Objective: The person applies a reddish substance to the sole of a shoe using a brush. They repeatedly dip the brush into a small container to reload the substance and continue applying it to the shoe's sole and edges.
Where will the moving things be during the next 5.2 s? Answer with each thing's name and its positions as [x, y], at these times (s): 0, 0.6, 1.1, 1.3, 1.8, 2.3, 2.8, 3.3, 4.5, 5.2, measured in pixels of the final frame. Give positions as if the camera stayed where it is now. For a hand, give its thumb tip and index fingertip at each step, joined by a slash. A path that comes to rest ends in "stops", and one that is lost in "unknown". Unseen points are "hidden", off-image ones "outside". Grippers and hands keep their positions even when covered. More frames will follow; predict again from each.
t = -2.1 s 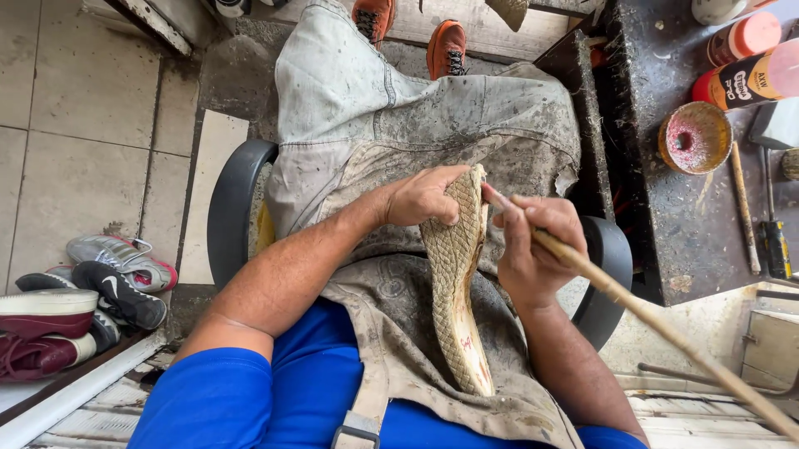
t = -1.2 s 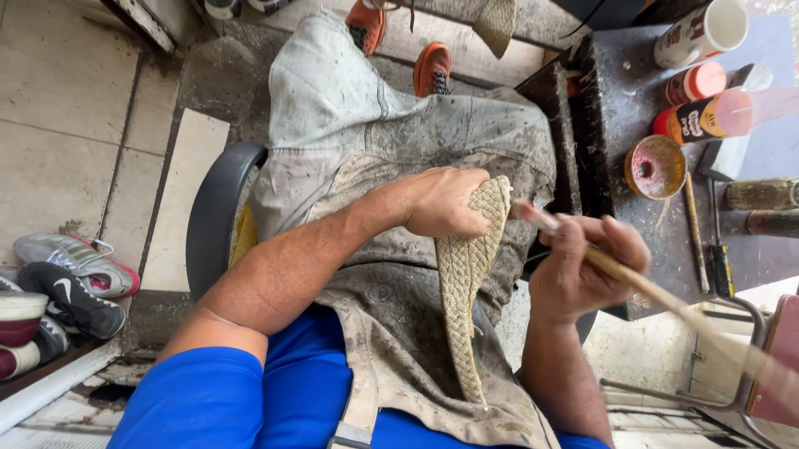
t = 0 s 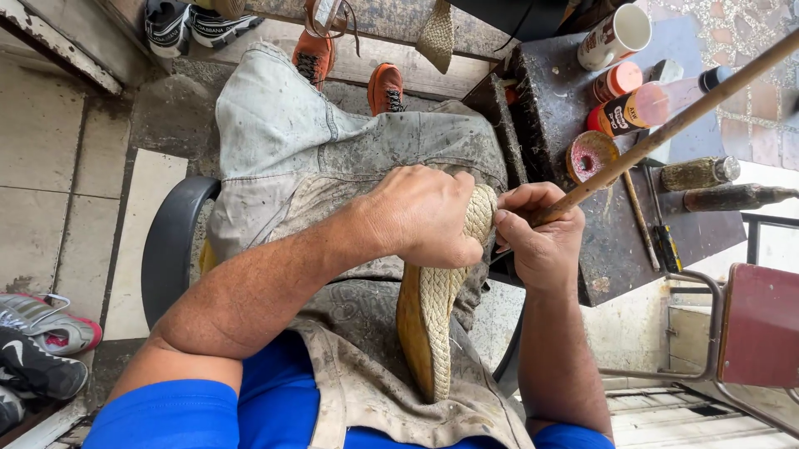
woven wedge shoe sole: [434, 287] [433, 288] [430, 289] [430, 290] [434, 284] [436, 284] [442, 281] [438, 278] [439, 263] [445, 277]
long wooden-handled brush: [637, 155] [628, 140] [597, 121] [596, 121] [617, 129] [606, 132] [605, 133] [653, 246] [705, 133] [687, 243]
left hand: [473, 243]/[451, 199] [468, 243]/[448, 202] [468, 244]/[447, 204] [468, 243]/[446, 203] [465, 237]/[452, 201] [463, 236]/[450, 201] [462, 240]/[477, 187] [459, 235]/[470, 182] [457, 221]/[482, 183] [472, 242]/[496, 195]
right hand: [494, 214]/[511, 205] [500, 213]/[504, 203] [491, 206]/[500, 193] [489, 207]/[501, 194] [496, 203]/[505, 191] [491, 204]/[506, 189] [531, 193]/[525, 166] [658, 251]/[589, 231] [610, 149]/[620, 149] [652, 221]/[667, 221]

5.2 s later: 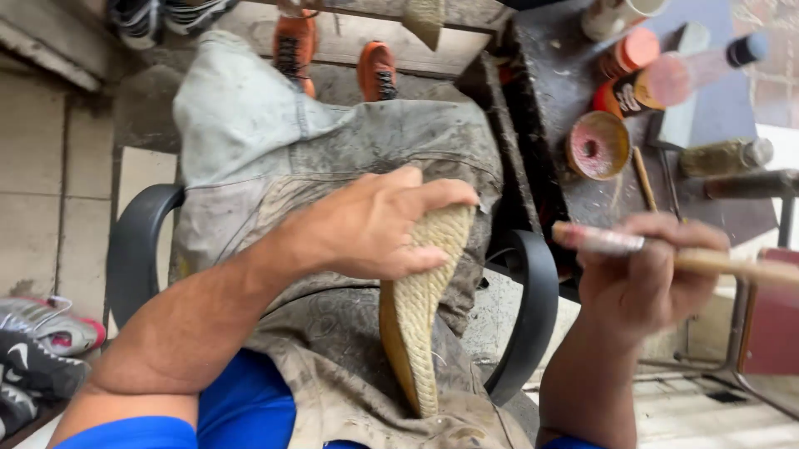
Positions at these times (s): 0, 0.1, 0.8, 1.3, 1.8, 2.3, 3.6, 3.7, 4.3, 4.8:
woven wedge shoe sole: [415, 299] [415, 299] [413, 316] [410, 320] stops
long wooden-handled brush: [693, 259] [658, 292] [643, 294] [645, 289] [647, 300] [638, 311] [635, 308] [634, 308] [624, 292] [620, 235]
left hand: [443, 260]/[471, 203] [449, 266]/[479, 200] [449, 269]/[472, 186] [448, 273]/[465, 203] [448, 275]/[474, 212] [448, 274]/[469, 201] [447, 272]/[464, 209] [447, 273]/[464, 208] [442, 269]/[456, 181] [441, 271]/[455, 184]
right hand: [652, 233]/[670, 231] [596, 269]/[629, 258] [527, 241]/[568, 249] [518, 236]/[554, 245] [539, 249]/[578, 255] [513, 244]/[550, 255] [506, 246]/[542, 255] [504, 239]/[538, 249] [491, 227]/[521, 234] [496, 217]/[526, 216]

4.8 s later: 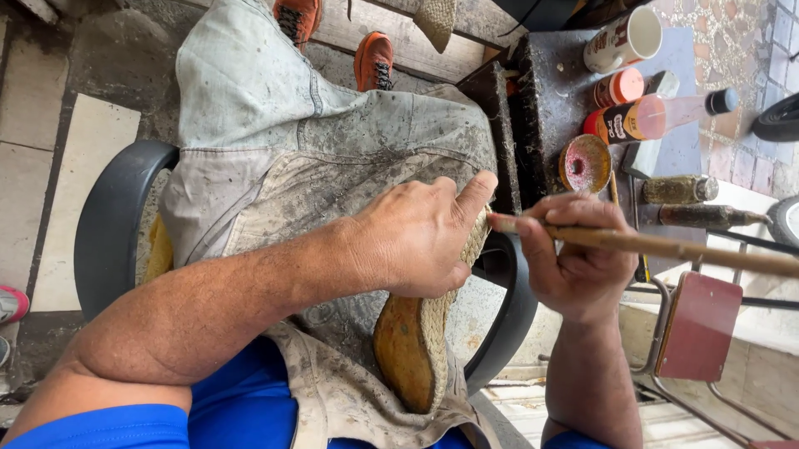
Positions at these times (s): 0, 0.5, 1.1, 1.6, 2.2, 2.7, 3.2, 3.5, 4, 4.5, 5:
woven wedge shoe sole: [422, 308] [422, 306] [443, 305] [442, 321] [440, 326] [435, 318] [428, 311] [432, 315] [434, 332] [431, 305] [401, 292]
long wooden-handled brush: [643, 244] [645, 236] [704, 152] [730, 220] [745, 224] [742, 221] [697, 196] [698, 174] [714, 174] [664, 250] [618, 318]
left hand: [460, 265]/[482, 183] [459, 266]/[479, 182] [475, 287]/[503, 212] [487, 295]/[517, 216] [484, 296]/[532, 214] [471, 289]/[509, 246] [459, 276]/[493, 253] [466, 283]/[489, 232] [479, 301]/[495, 244] [457, 273]/[479, 191] [410, 192]/[447, 198]
right hand: [527, 218]/[558, 220] [521, 208]/[547, 212] [552, 233]/[527, 193] [525, 247]/[526, 206] [520, 258]/[537, 212] [493, 301]/[533, 204] [476, 295]/[524, 199] [528, 238]/[521, 198] [512, 231]/[525, 202] [565, 199]/[540, 176] [534, 274]/[524, 265]

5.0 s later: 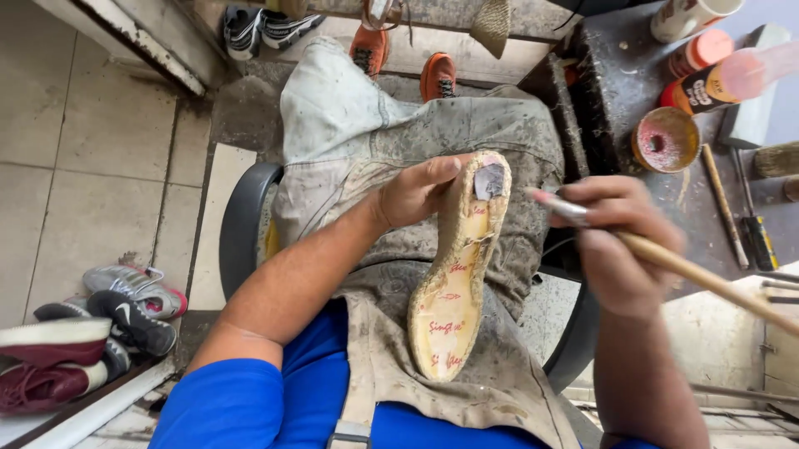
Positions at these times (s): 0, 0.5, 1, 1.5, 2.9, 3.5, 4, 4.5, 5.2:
woven wedge shoe sole: [459, 264] [410, 178] [366, 161] [344, 170] [415, 198] stops
long wooden-handled brush: [662, 258] [781, 219] [740, 194] [722, 216] stops
dark squeeze bottle with pointed nozzle: [790, 188] [790, 188] [790, 188] outside [728, 156] [741, 150] [748, 144] [752, 142] [739, 161]
left hand: [460, 171]/[500, 178] [376, 173]/[388, 134] [339, 169]/[324, 121] [314, 174]/[298, 133] [389, 216]/[365, 160] stops
right hand: [584, 235]/[574, 227] [695, 275]/[712, 263] [689, 232]/[705, 239] outside [751, 173]/[749, 142] [757, 161]/[764, 133] [768, 160]/[773, 131] [771, 155]/[779, 129] [733, 175]/[760, 156]

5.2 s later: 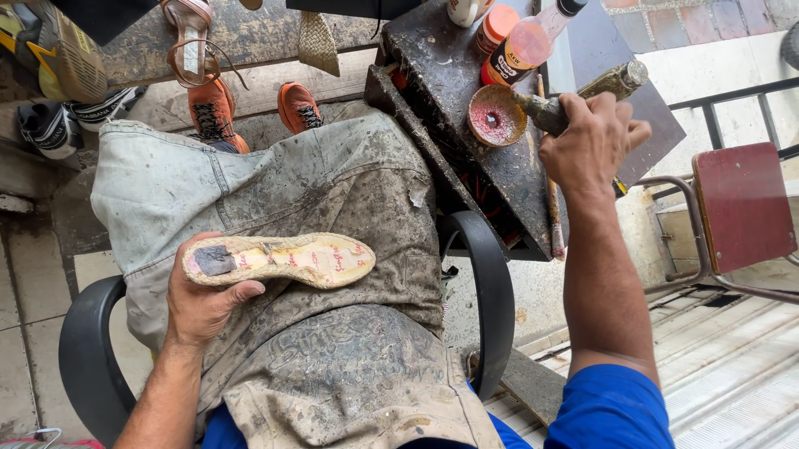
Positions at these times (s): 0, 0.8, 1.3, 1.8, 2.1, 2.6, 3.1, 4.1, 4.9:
woven wedge shoe sole: [278, 258] [260, 256] [286, 234] [260, 281] [269, 285] [257, 284] [286, 292] [299, 324] [304, 327]
long wooden-handled brush: [551, 187] [551, 187] [560, 197] [569, 192] [635, 163] [607, 101] [604, 91] [325, 440] [366, 416]
dark squeeze bottle with pointed nozzle: [554, 116] [653, 131] [650, 132] stops
left hand: [260, 289]/[214, 235] [246, 287]/[197, 243] [283, 257]/[229, 207] [220, 288]/[218, 201] [187, 281]/[242, 199] [127, 175]/[224, 179] [194, 176]/[238, 175] [256, 190]/[300, 240] [268, 195]/[335, 228]
right hand: [554, 129]/[566, 107] [624, 134]/[697, 129] [567, 224]/[577, 238] [573, 209]/[572, 167] [544, 146]/[546, 131] [523, 123]/[509, 115] [540, 98]/[553, 90] [335, 274]/[350, 277] [353, 256]/[377, 257]

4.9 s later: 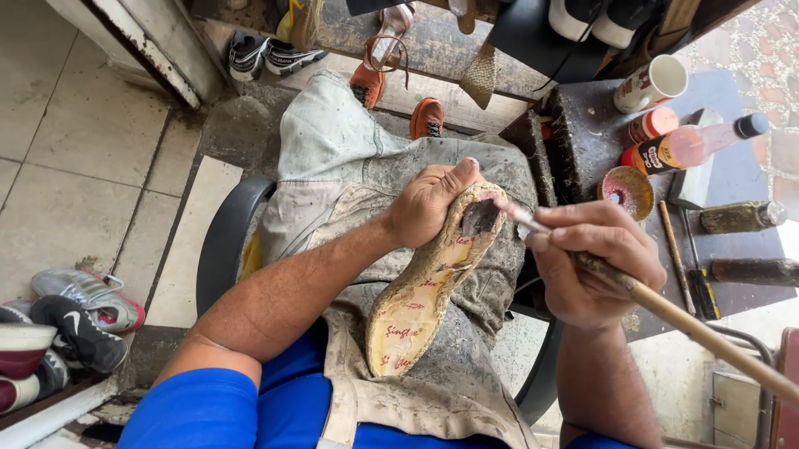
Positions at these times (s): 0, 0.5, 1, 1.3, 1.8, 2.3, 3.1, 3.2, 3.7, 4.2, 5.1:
long wooden-handled brush: [652, 299] [688, 335] [737, 360] outside outside outside outside outside [768, 208] [746, 225] [788, 271]
left hand: [474, 162]/[498, 213] [475, 166]/[485, 209] [461, 163]/[476, 208] [453, 160]/[457, 209] [451, 161]/[455, 212] [455, 169]/[436, 211] [454, 165]/[464, 206] [459, 161]/[470, 206] [454, 164]/[468, 202] [457, 168]/[434, 195] [467, 169]/[442, 199]
right hand: [535, 232]/[557, 241] [520, 234]/[526, 247] [514, 267]/[517, 281] [678, 282]/[629, 275] outside outside [708, 221]/[732, 221] [702, 212]/[714, 207] [641, 196]/[650, 189] [683, 198]/[690, 203] [701, 222]/[716, 222]

